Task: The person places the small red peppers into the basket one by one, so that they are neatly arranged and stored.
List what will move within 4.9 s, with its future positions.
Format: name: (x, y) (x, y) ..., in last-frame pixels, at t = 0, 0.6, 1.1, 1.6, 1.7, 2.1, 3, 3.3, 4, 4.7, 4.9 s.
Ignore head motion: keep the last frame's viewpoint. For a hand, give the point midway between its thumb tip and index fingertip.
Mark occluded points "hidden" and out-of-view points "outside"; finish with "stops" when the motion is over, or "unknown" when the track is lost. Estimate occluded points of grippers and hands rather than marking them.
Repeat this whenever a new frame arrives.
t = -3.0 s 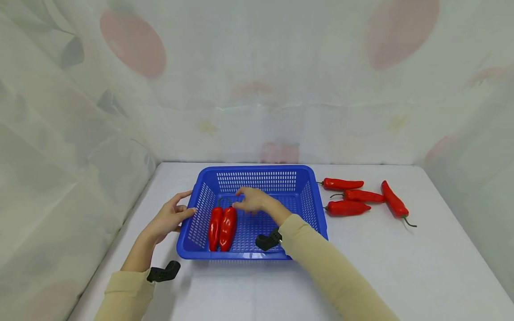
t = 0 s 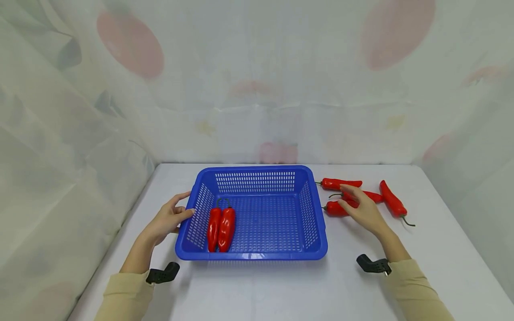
red pepper: (341, 210) (342, 206) (342, 204) (341, 204) (341, 204) (341, 203) (341, 199) (341, 194) (341, 182) (334, 171) (331, 169)
right hand: (335, 194) (339, 199) (339, 202) (337, 204) (337, 204) (337, 205) (337, 200) (337, 195) (337, 183) (327, 171) (323, 169)

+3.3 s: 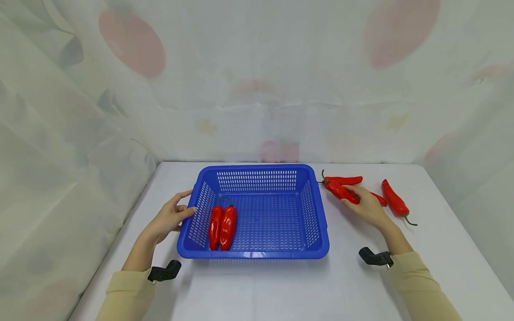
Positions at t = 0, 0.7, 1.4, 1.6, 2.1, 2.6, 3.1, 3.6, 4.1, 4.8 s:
red pepper: (343, 193) (343, 182) (335, 170) (332, 169) (316, 165) (301, 167) (290, 175) (279, 182) (267, 192) (257, 202)
right hand: (339, 194) (338, 183) (329, 170) (325, 168) (310, 165) (295, 165) (283, 171) (270, 177) (257, 185) (246, 195)

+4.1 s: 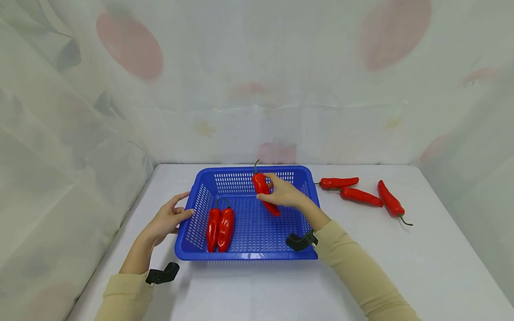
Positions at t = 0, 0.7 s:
red pepper: (265, 193) (255, 204)
right hand: (255, 187) (243, 197)

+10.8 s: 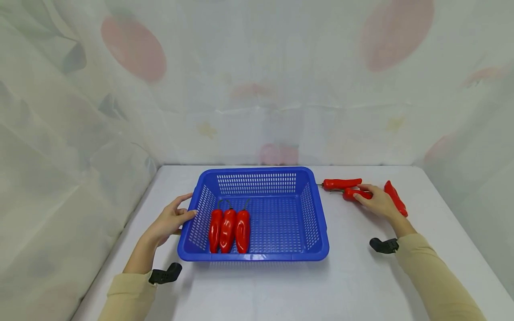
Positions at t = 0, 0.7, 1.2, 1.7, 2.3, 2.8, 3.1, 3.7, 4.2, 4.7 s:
red pepper: (361, 195) (359, 195) (360, 195) (362, 190) (360, 185) (355, 183) (352, 182) (342, 178) (332, 175) (316, 175)
right hand: (353, 191) (351, 194) (353, 194) (355, 190) (352, 184) (349, 179) (346, 175) (334, 164) (325, 159) (308, 159)

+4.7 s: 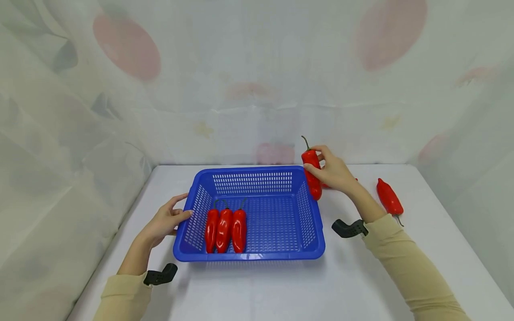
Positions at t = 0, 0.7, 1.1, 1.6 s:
red pepper: (312, 174) (294, 181) (286, 187) (274, 195)
right hand: (304, 158) (285, 165) (276, 171) (265, 180)

